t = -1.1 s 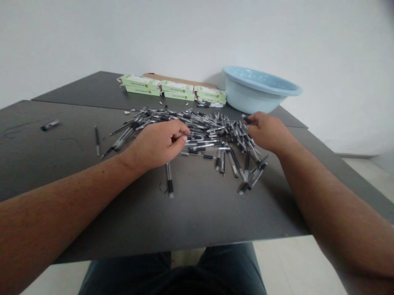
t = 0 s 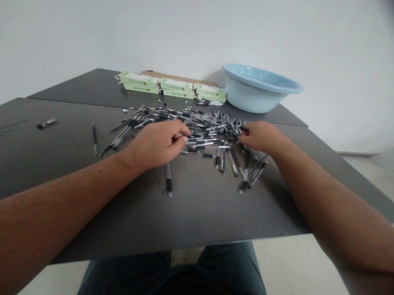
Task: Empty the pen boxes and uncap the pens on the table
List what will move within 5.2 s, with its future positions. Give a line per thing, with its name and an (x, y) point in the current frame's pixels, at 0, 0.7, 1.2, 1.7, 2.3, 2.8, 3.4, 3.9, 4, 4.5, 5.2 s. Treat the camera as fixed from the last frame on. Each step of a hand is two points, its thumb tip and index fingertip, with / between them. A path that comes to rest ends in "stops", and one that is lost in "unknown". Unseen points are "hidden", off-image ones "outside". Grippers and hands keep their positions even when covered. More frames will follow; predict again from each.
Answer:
clear pen with black grip: (244, 131) (231, 136) (224, 143) (223, 146) (230, 136) (230, 137) (228, 138) stops
left hand: (183, 139)/(187, 135) (188, 137)/(190, 131) (194, 139)/(194, 135) (191, 138)/(191, 139) (183, 127)/(182, 130) (181, 124)/(180, 127) (176, 121)/(175, 123) stops
right hand: (243, 137)/(246, 139) (226, 141)/(230, 143) (222, 148)/(223, 149) (221, 151)/(221, 150) (226, 142)/(227, 143) (228, 142)/(227, 143) (229, 143)/(228, 145) (229, 145)/(225, 145) stops

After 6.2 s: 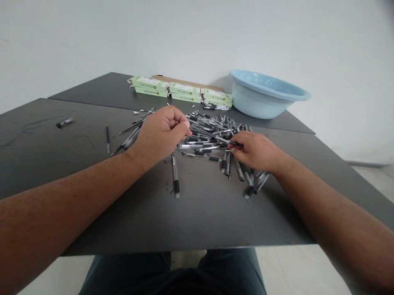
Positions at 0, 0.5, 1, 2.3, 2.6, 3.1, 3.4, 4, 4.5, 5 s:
clear pen with black grip: (233, 143) (233, 143) (233, 143) (221, 150) (220, 151) (221, 154) stops
left hand: (186, 127)/(186, 127) (186, 127)/(186, 127) (187, 127)/(186, 127) (203, 151)/(204, 149) (202, 153)/(202, 149) (201, 154)/(202, 155) stops
right hand: (234, 150)/(230, 149) (234, 151)/(230, 150) (235, 151)/(230, 150) (225, 154)/(222, 152) (224, 155)/(221, 153) (223, 158)/(218, 155) stops

